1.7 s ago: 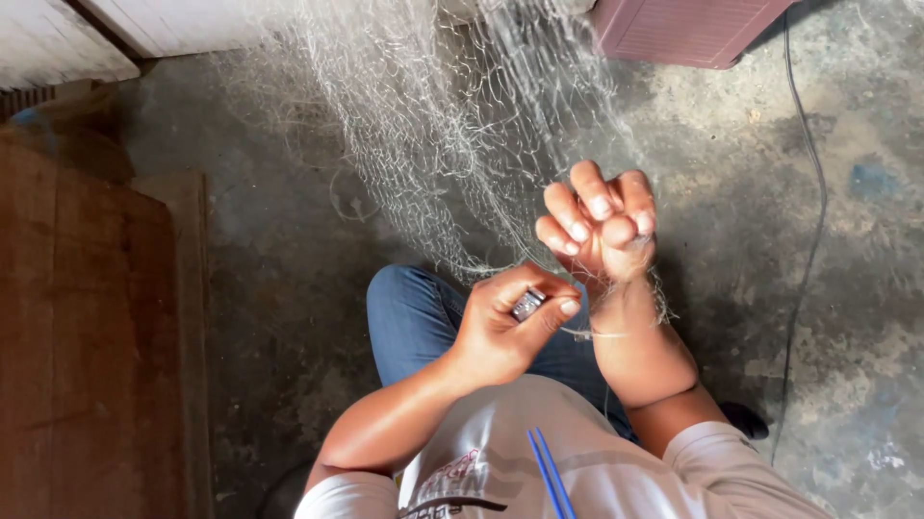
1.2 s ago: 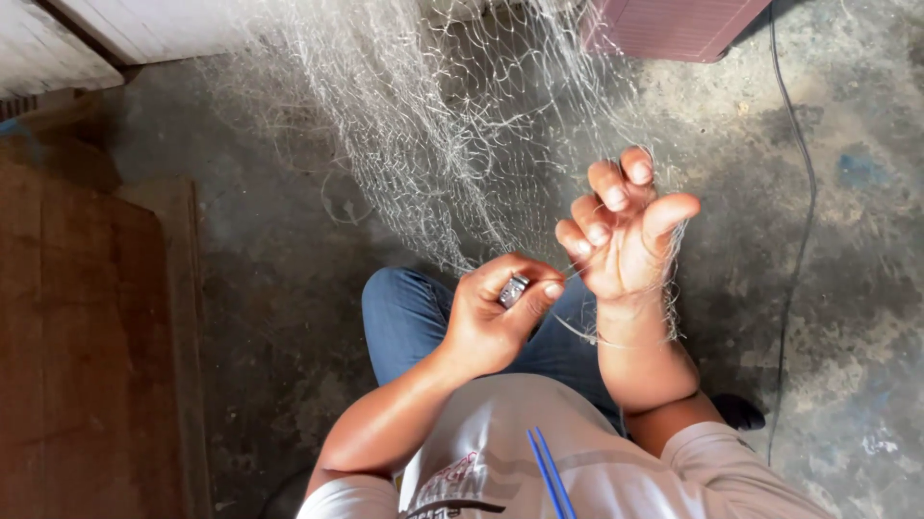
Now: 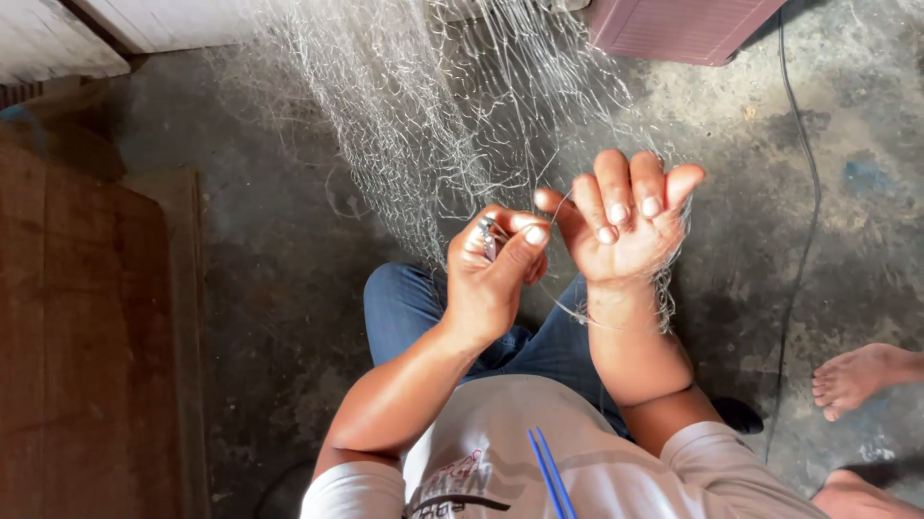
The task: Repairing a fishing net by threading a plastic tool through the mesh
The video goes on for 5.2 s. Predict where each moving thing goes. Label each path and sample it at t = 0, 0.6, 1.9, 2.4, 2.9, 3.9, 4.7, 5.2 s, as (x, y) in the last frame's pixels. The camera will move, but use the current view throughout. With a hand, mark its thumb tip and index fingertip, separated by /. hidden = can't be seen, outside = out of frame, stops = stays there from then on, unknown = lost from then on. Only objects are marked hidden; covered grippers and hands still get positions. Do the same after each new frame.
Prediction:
translucent fishing net: (448, 115) (452, 114) (464, 122) (465, 125) (460, 128) (460, 118) (472, 115) (478, 127)
blue plastic netting needle: (553, 476) (553, 476) (553, 476) (553, 476) (553, 476) (553, 476) (452, 175) (469, 233)
metal nail clipper: (488, 238) (463, 245) (459, 237) (451, 236) (445, 236) hidden hidden hidden
left hand: (541, 230)/(540, 237) (510, 244)/(507, 247) (495, 241)/(501, 234) (481, 240)/(488, 233) (472, 238)/(484, 230) (510, 427)/(494, 427) (500, 190)/(508, 177) (512, 240)/(514, 240)
right hand: (702, 172)/(651, 216) (720, 160)/(677, 199) (660, 201)/(624, 220) (663, 204)/(624, 213) (656, 201)/(604, 221) (647, 196)/(612, 227) (660, 214)/(615, 241) (685, 213)/(634, 253)

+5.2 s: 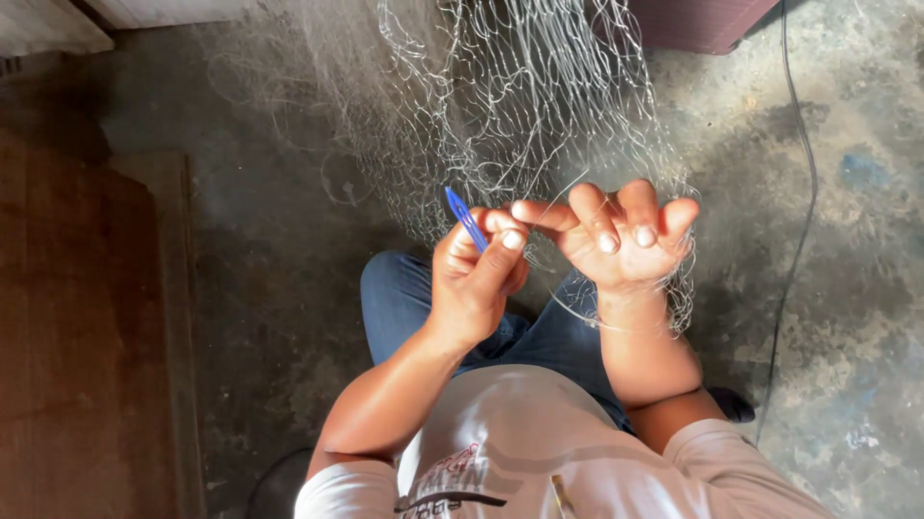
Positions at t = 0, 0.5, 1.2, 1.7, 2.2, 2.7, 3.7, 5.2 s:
blue plastic netting needle: (471, 225) (463, 236) (466, 235) (464, 236) (459, 302) (508, 206) (649, 393) (557, 268)
left hand: (516, 233)/(517, 233) (509, 239)/(509, 236) (513, 239)/(515, 237) (504, 240)/(506, 234) (456, 308)/(491, 304) (496, 215)/(506, 202) (644, 426)/(651, 431) (555, 282)/(567, 278)
right hand: (697, 209)/(644, 249) (676, 217)/(636, 232) (711, 212)/(668, 223) (701, 216)/(655, 222) (697, 208)/(652, 222) (699, 220)/(641, 242) (674, 241)/(615, 256) (687, 238)/(640, 251)

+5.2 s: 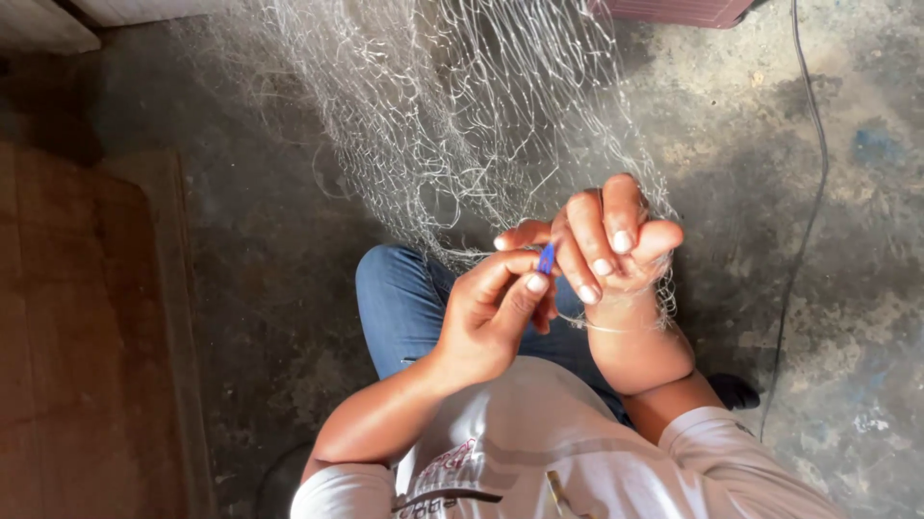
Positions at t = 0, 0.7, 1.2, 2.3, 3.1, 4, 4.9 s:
blue plastic netting needle: (546, 264) (528, 345) (522, 321) (589, 447) (596, 454) (597, 445) (614, 444)
left hand: (540, 281)/(554, 275) (521, 343)/(542, 321) (518, 324)/(535, 303) (587, 437)/(595, 431) (583, 444)/(599, 431) (585, 439)/(601, 421) (602, 443)/(612, 424)
right hand: (671, 235)/(623, 249) (663, 245)/(601, 259) (701, 208)/(644, 232) (673, 231)/(625, 246) (685, 223)/(637, 238) stops

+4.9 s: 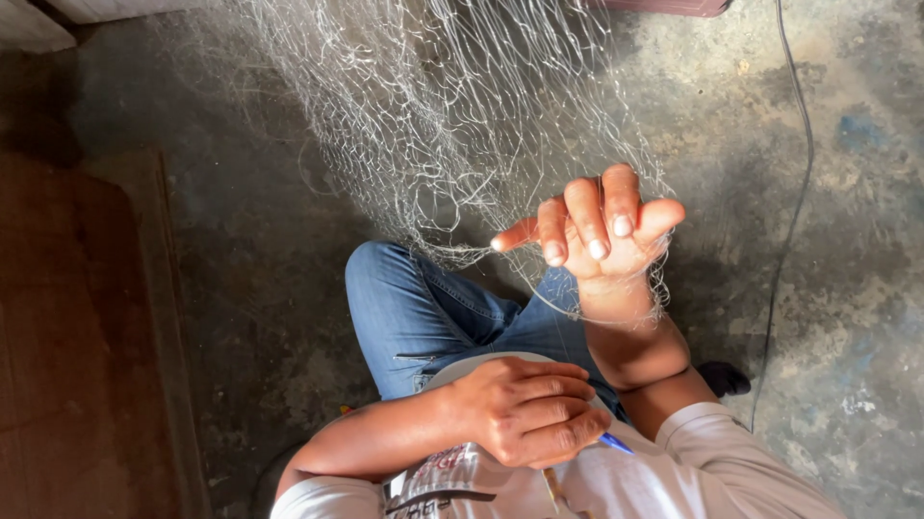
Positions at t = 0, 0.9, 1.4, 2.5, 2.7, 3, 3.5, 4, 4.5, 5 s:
translucent fishing net: (455, 115) (400, 106) (434, 110) (438, 115) (441, 114) (441, 115) (436, 116) (412, 115) (441, 116) (434, 116)
blue plastic netting needle: (606, 438) (414, 398) (476, 225) (428, 396) (402, 379) (331, 361) (468, 430) (600, 496) (472, 241) (512, 261)
left hand: (594, 438)/(604, 419) (414, 381)/(447, 359) (465, 229)/(458, 227) (438, 384)/(429, 359) (413, 372)/(411, 359) (329, 380)/(332, 355) outside/(311, 516) (580, 486)/(606, 476) (460, 249)/(458, 234) (487, 283)/(492, 257)
right hand: (674, 210)/(623, 233) (501, 289)/(495, 272) (631, 231)/(591, 234) (634, 199)/(597, 206) (633, 193)/(596, 197) (672, 187)/(627, 194) (621, 254)/(606, 236) (532, 279)/(544, 255) (625, 254)/(573, 249) (641, 226)/(576, 258)

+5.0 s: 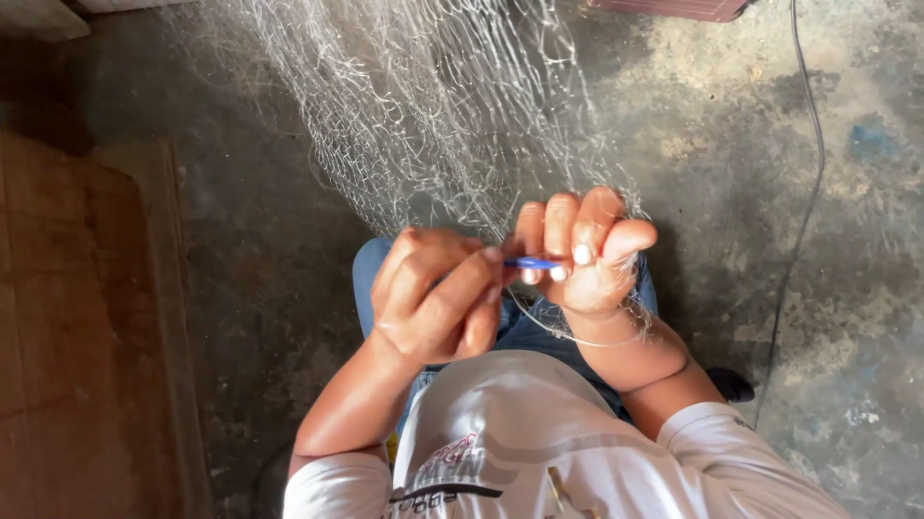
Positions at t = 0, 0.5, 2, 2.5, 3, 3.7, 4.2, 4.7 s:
blue plastic netting needle: (520, 262) (581, 389) (571, 454) (564, 449) stops
left hand: (496, 284)/(502, 258) (584, 398)/(591, 403) outside/(551, 494) (524, 226)/(528, 233) (444, 343)/(449, 350) (422, 353)/(416, 336) (473, 279)/(455, 243) (485, 260)/(476, 237)
right hand: (652, 231)/(585, 261) (597, 240)/(578, 243) (647, 203)/(597, 221) (624, 205)/(587, 227) (640, 212)/(590, 228) stops

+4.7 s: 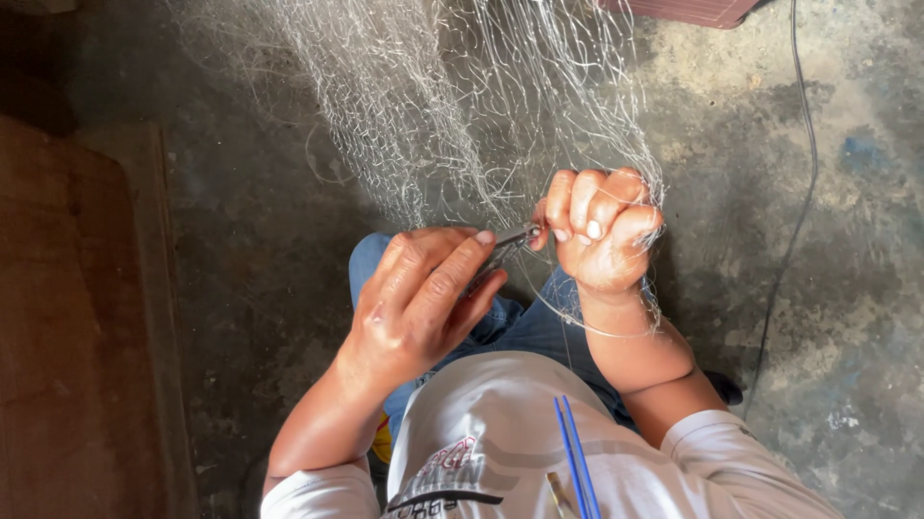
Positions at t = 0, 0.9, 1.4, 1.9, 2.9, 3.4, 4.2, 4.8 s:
translucent fishing net: (462, 115) (470, 114) (467, 114) (466, 115) (465, 116) (463, 115) (468, 108) (480, 94)
left hand: (499, 262)/(493, 239) (503, 261)/(500, 235) (498, 259)/(496, 241) (501, 274)/(493, 262) (504, 274)/(507, 264) (497, 281)/(493, 274) (426, 372)/(427, 354) (484, 168)/(488, 174)
right hand: (656, 217)/(598, 235) (651, 211)/(596, 235) (645, 208)/(593, 238) (651, 210)/(595, 236) (640, 211)/(592, 236) (654, 210)/(598, 232) (707, 155)/(651, 186) (722, 161)/(652, 194)

